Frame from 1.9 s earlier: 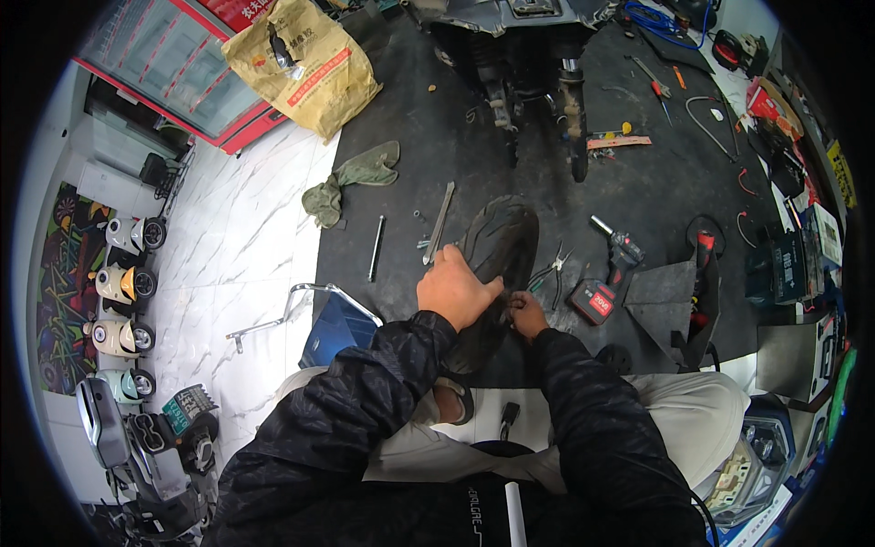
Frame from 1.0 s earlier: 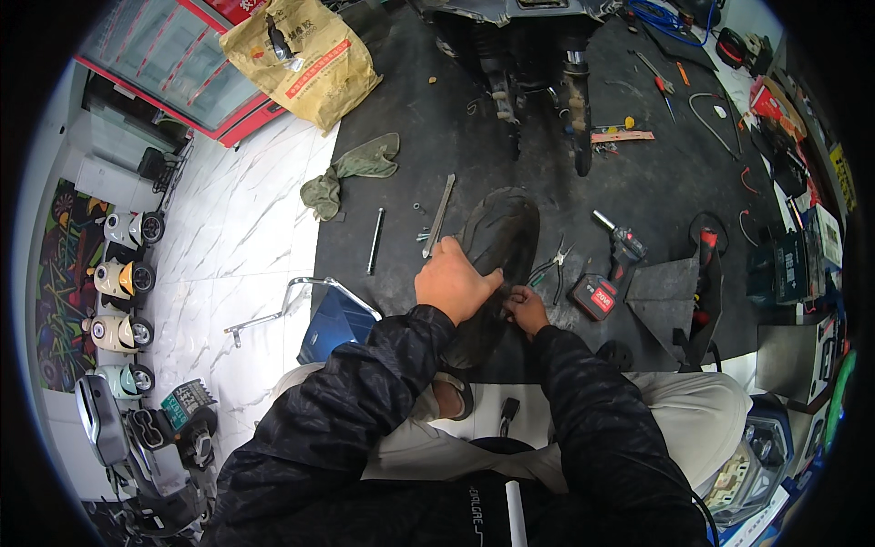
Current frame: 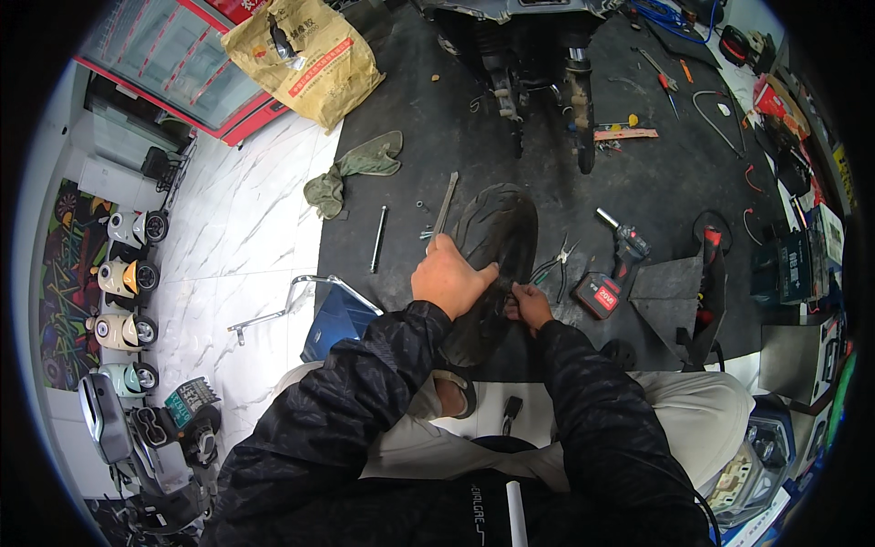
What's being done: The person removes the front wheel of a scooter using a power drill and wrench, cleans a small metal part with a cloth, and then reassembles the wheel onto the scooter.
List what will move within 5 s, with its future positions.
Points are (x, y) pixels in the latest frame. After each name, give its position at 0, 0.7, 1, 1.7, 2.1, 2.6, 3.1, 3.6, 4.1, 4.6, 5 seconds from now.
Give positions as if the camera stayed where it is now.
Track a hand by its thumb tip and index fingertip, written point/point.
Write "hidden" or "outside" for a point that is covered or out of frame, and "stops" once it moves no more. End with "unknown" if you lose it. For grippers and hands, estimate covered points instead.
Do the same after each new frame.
black scooter wheel with tire: (492, 269) (492, 271) (491, 265) (467, 280) (457, 287) (462, 281) (465, 276) stops
left hand: (491, 268)/(447, 252) (489, 269)/(443, 255) (489, 268)/(443, 255) (441, 262)/(405, 271) (412, 266)/(392, 272) (427, 255)/(393, 267) (434, 249)/(398, 261) (438, 249)/(401, 259) (439, 248)/(402, 259) (442, 248)/(403, 257) (448, 248)/(408, 256)
right hand: (509, 292)/(508, 293) (555, 313)/(565, 305) (533, 295)/(543, 283) (547, 309)/(558, 298) (539, 295)/(545, 297) (514, 296)/(512, 286) (516, 299)/(513, 290) (517, 300)/(513, 290) (517, 302)/(512, 290) (519, 295)/(512, 287) (519, 294)/(512, 288)

